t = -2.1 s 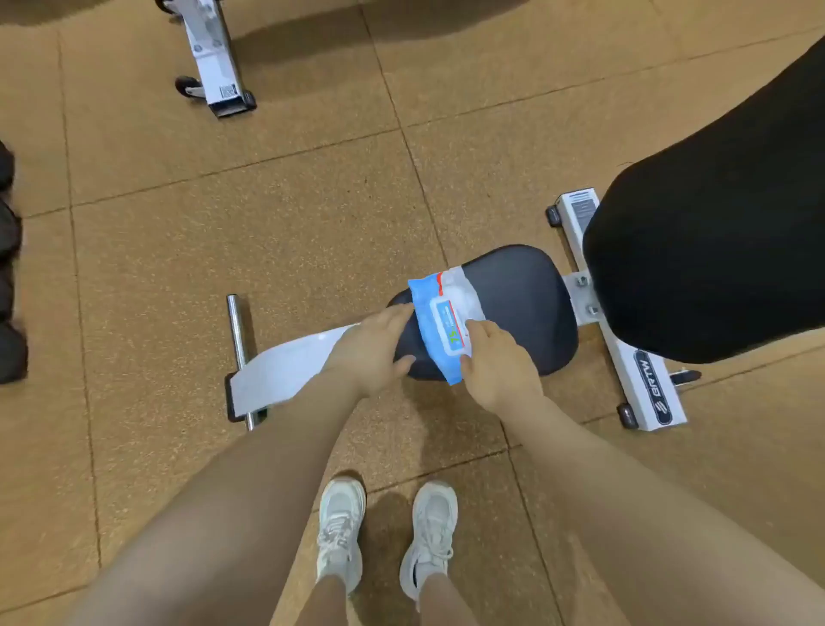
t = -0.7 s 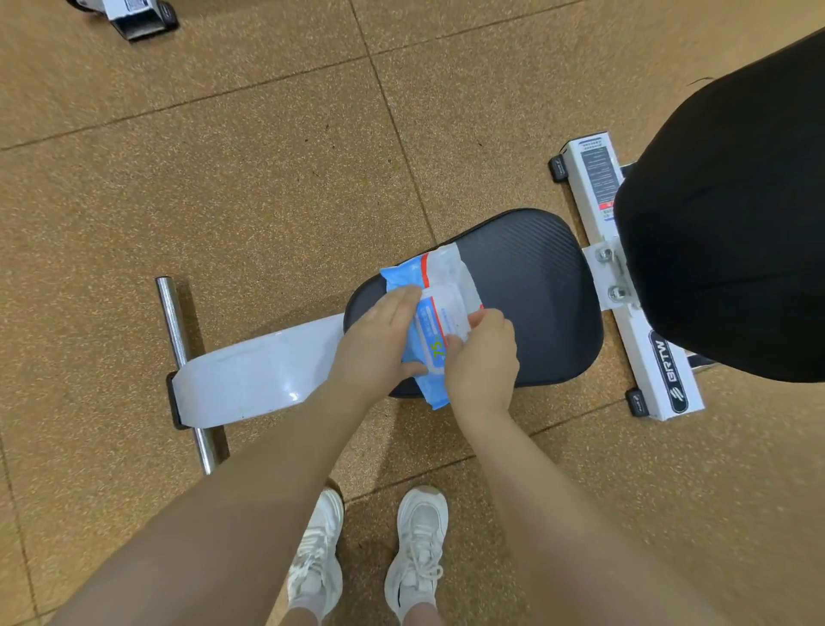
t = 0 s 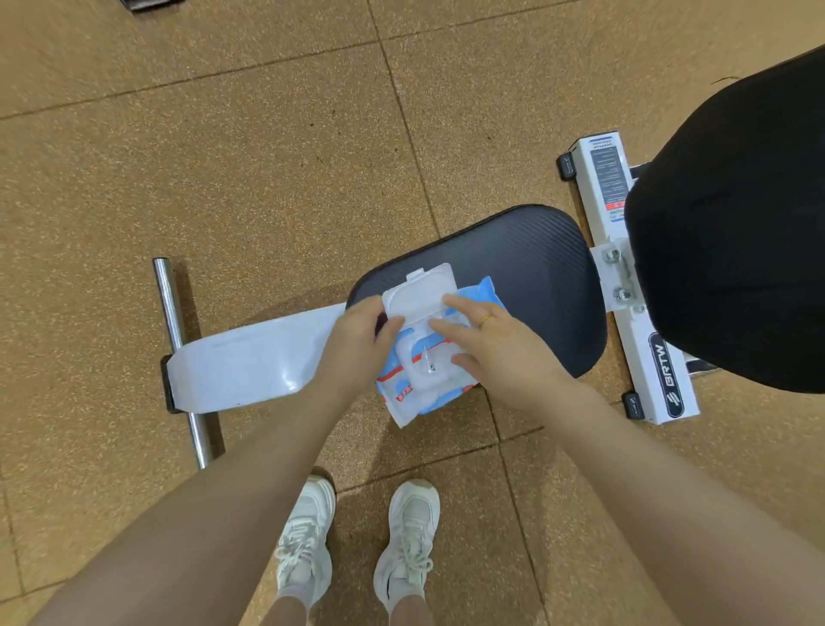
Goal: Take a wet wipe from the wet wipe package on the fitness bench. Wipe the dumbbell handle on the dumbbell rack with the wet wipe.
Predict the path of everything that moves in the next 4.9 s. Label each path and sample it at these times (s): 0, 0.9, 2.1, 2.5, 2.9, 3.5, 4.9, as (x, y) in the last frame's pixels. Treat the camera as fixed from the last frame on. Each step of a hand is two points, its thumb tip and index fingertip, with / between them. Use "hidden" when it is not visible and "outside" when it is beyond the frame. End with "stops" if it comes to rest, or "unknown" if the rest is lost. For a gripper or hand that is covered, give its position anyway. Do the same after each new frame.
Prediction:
blue and white wet wipe package: (436, 354) (430, 343) (436, 324) (445, 319) (432, 312) hidden hidden
white wet wipe: hidden hidden (461, 331) (526, 337) (512, 344) hidden hidden
left hand: (399, 314)/(402, 317) (416, 352)/(414, 311) (407, 346)/(406, 315) (406, 346)/(413, 308) (418, 361)/(444, 318) unknown
right hand: (454, 345)/(431, 305) (456, 384)/(448, 363) (487, 306)/(480, 317) (572, 271)/(559, 282) (519, 304)/(513, 301) unknown

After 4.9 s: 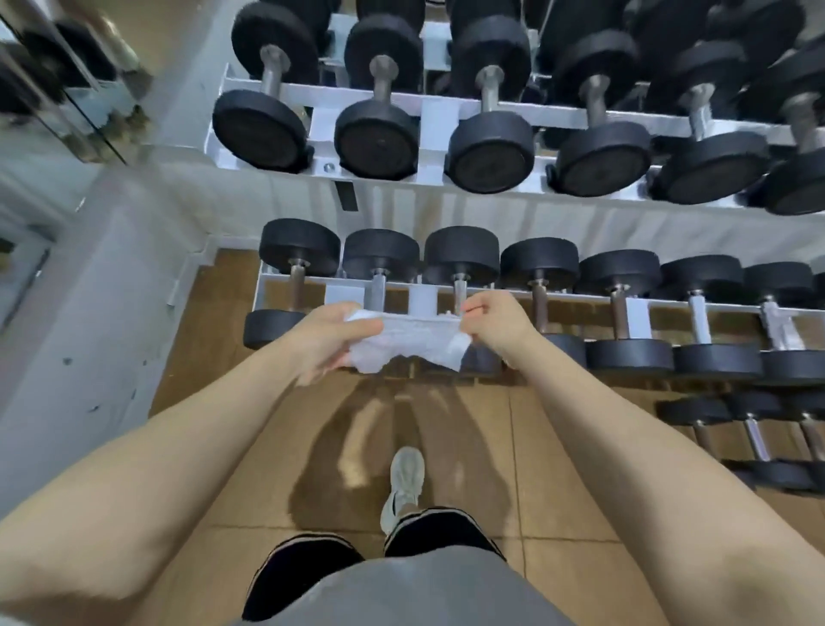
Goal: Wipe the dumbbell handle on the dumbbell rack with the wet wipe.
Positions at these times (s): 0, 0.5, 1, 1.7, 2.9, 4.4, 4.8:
white wet wipe: (409, 341) (356, 233) (268, 146) (280, 63) (264, 73) (298, 115) (263, 61)
left hand: (384, 322)/(375, 319) (330, 231)/(334, 229) (267, 141)/(263, 150) (239, 60)/(239, 63) (248, 76)/(251, 108) (270, 97)/(266, 89) (255, 96)/(269, 86)
right hand: (468, 326)/(458, 321) (402, 214)/(390, 218) (212, 182)/(241, 165) (292, 55)/(290, 52) (276, 64)/(267, 77) (309, 116)/(285, 105) (283, 70)/(268, 80)

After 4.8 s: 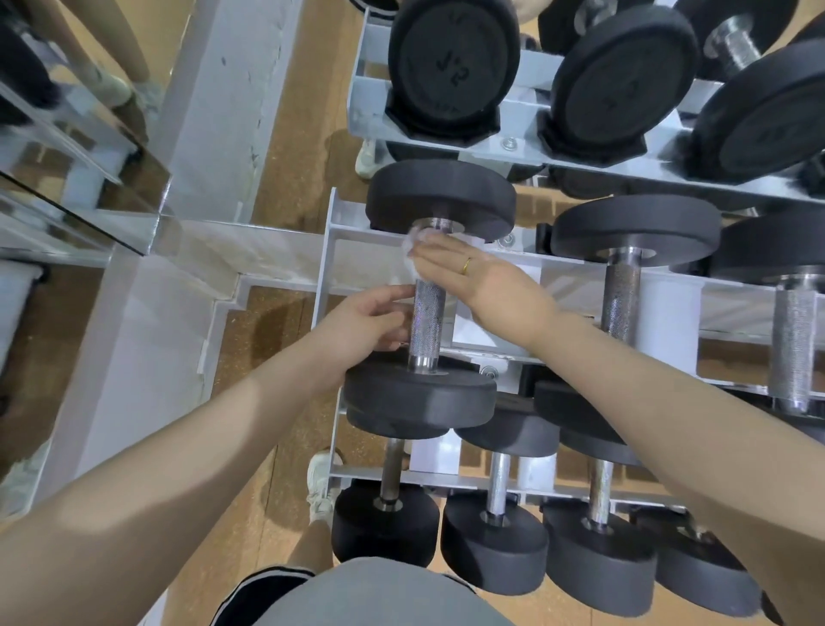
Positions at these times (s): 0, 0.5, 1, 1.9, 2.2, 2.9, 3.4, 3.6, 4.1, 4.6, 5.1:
white wet wipe: (415, 245) (420, 228) (395, 250) (474, 294) (453, 284) (453, 320) (449, 292) (448, 325) (564, 358) (705, 333) (651, 331)
left hand: (401, 314)/(422, 289) (382, 320)/(402, 295) (356, 329)/(388, 299) (429, 308)/(425, 251) (428, 315)/(422, 249) (428, 313)/(422, 253) (415, 303)/(428, 255) (403, 313)/(428, 269) (509, 327)/(535, 306) (630, 306)/(601, 276) (621, 322)/(624, 289)
right hand: (459, 281)/(418, 270) (484, 274)/(424, 246) (458, 272)/(401, 273) (491, 259)/(476, 269) (448, 274)/(428, 275) (461, 337)/(417, 313) (445, 301)/(426, 261) (450, 333)/(436, 319) (584, 355)/(568, 329) (702, 324)/(710, 325) (649, 311)/(628, 317)

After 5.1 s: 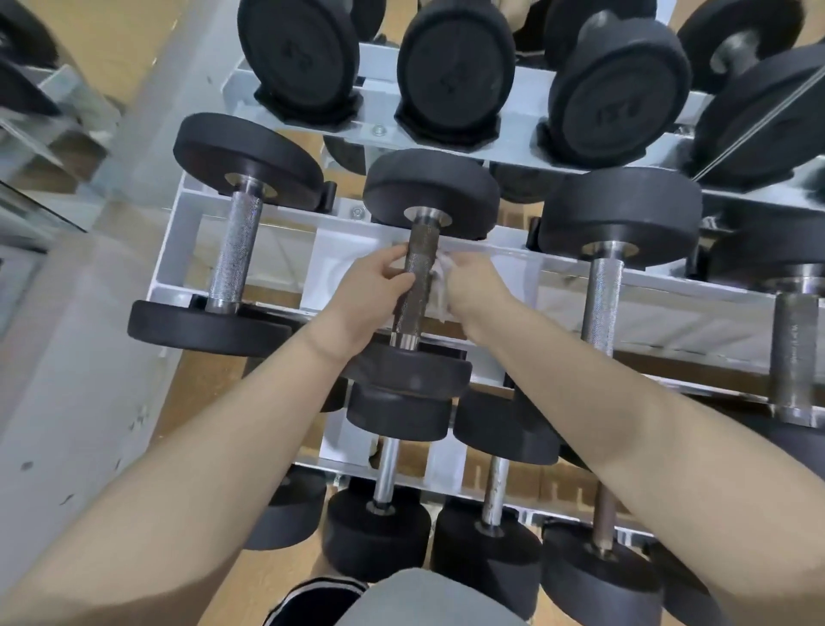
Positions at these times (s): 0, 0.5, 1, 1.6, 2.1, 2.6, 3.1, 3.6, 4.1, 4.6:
white wet wipe: (441, 287) (439, 285) (437, 260) (396, 238) (385, 272) (387, 305) (386, 300) (414, 256) (417, 267) (443, 263)
left hand: (409, 275)/(423, 247) (416, 269)/(418, 232) (410, 273)/(417, 233) (382, 256)/(401, 248) (364, 252)/(376, 256) (356, 253)/(365, 255) (347, 259)/(364, 257) (407, 274)/(407, 271) (396, 257)/(400, 252) (412, 272)/(411, 249)
right hand: (437, 265)/(418, 271) (428, 274)/(409, 271) (431, 286)/(401, 254) (422, 274)/(398, 255) (417, 278)/(399, 279) (410, 315)/(390, 321) (408, 313)/(395, 325) (428, 247)/(415, 251) (426, 236)/(423, 246) (458, 221)/(440, 238)

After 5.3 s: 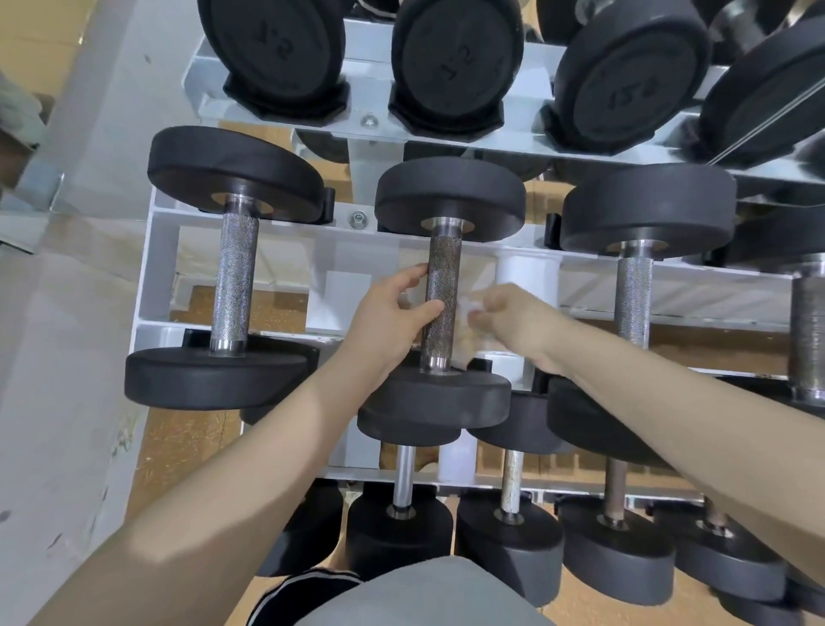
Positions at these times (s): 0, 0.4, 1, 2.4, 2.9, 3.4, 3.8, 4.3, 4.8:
white wet wipe: (469, 323) (475, 317) (438, 312) (421, 290) (432, 289) (430, 284) (413, 326) (461, 255) (461, 350)
left hand: (439, 298)/(433, 261) (438, 299)/(437, 264) (404, 287)/(420, 278) (408, 300)/(415, 308) (455, 358)/(431, 340) (459, 356)/(407, 291) (459, 363)/(411, 284) (440, 329)/(444, 268) (442, 328)/(445, 306)
right hand: (473, 315)/(449, 325) (470, 306)/(444, 313) (444, 321)/(438, 322) (437, 280)/(436, 295) (450, 270)/(422, 290) (447, 270)/(434, 292) (446, 345)/(430, 349) (458, 256)/(447, 245) (456, 364)/(457, 370)

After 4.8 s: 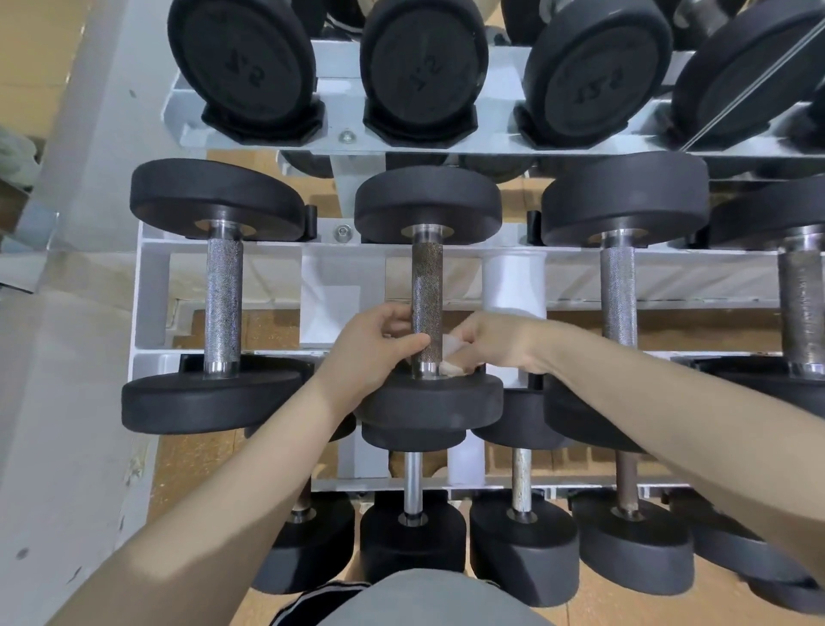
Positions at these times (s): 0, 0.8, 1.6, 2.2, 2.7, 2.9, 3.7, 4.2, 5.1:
white wet wipe: (451, 354) (449, 358) (405, 305) (615, 333) (788, 378) (727, 372) (734, 358) (678, 294) (643, 269)
left hand: (428, 334)/(430, 312) (425, 333)/(417, 280) (347, 317)/(359, 299) (627, 344)/(612, 319) (707, 362)/(763, 385) (694, 348)/(758, 355) (643, 320)/(719, 354) (633, 299)/(612, 258) (619, 331)/(609, 273)
right hand: (447, 368)/(448, 374) (460, 356)/(462, 376) (413, 344)/(386, 359) (613, 308)/(593, 331) outside/(794, 327) outside/(689, 320) (780, 331)/(758, 353) (690, 280)/(665, 283) (631, 270)/(627, 281)

